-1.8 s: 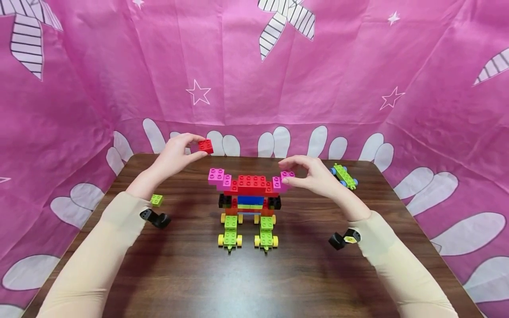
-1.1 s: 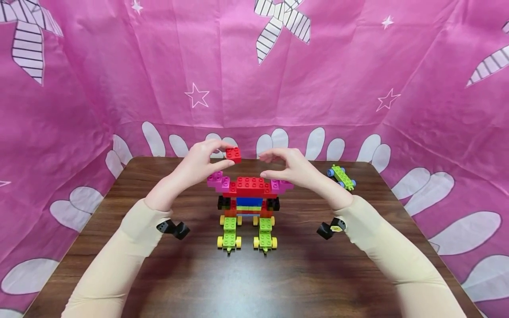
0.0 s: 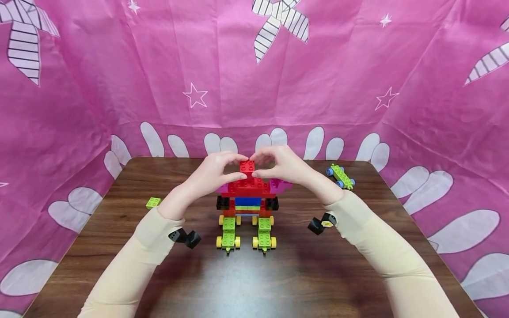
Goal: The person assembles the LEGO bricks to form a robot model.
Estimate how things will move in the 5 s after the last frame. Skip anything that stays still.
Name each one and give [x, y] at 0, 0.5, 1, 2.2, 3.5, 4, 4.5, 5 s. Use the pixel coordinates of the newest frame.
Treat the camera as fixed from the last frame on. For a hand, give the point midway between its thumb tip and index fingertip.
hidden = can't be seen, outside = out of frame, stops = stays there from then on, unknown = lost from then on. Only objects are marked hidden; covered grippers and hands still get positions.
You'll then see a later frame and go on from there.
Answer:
small red square brick: [247, 168] [250, 173] [249, 177] stops
right hand: [256, 169] [258, 176] [258, 179] stops

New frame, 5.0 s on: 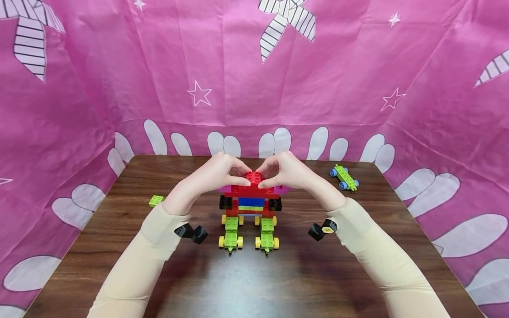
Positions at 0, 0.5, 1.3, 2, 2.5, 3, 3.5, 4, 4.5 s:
small lime green square brick: [156, 201] [156, 201] [156, 201] [156, 201] [156, 201] [155, 204] [162, 190] [182, 166] [211, 156]
left hand: [255, 181] [251, 175] [198, 163] [169, 186] [164, 201] [158, 204] [164, 190] [184, 166] [215, 155]

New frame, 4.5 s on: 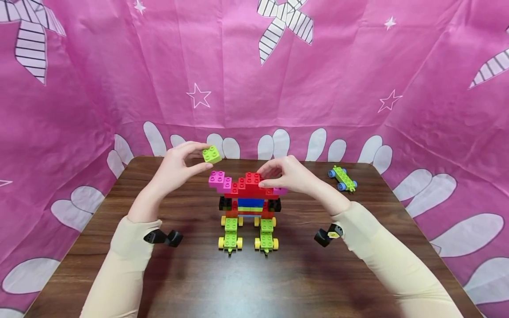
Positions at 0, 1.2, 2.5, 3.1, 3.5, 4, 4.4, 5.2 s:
small lime green square brick: [212, 155] [252, 167] [252, 173] stops
left hand: [215, 156] [255, 169] [252, 172] stops
right hand: [263, 181] [260, 169] [261, 174] [263, 174] [263, 175] stops

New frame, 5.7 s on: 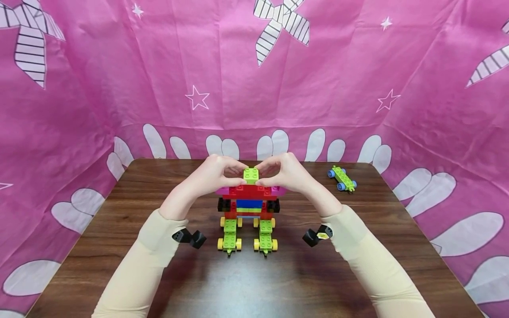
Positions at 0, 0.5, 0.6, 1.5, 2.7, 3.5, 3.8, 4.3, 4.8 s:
right hand: [260, 179] [260, 179] [259, 179] [268, 167] [331, 167] [338, 172] [337, 173] [340, 171] [347, 172]

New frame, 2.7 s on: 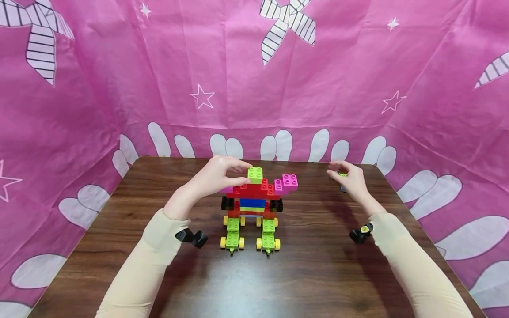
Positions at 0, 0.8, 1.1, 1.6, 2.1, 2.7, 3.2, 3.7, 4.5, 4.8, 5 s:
right hand: [335, 167] [342, 172] [341, 173] [344, 172] [351, 173] [352, 178] [353, 181] [352, 182] [352, 181] [351, 178] [349, 176]

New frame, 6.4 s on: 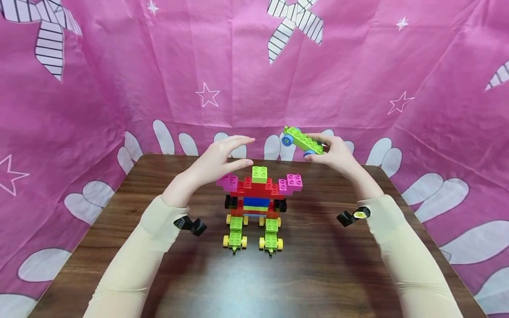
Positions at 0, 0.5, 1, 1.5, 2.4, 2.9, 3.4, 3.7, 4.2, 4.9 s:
green car base with blue wheels: [303, 141] [285, 141] [268, 153] [264, 159] [261, 164] [261, 166] stops
left hand: [258, 152] [257, 137] [259, 148] [257, 157] [254, 165] stops
right hand: [311, 146] [293, 144] [278, 158] [272, 163] [271, 167] [271, 169] stops

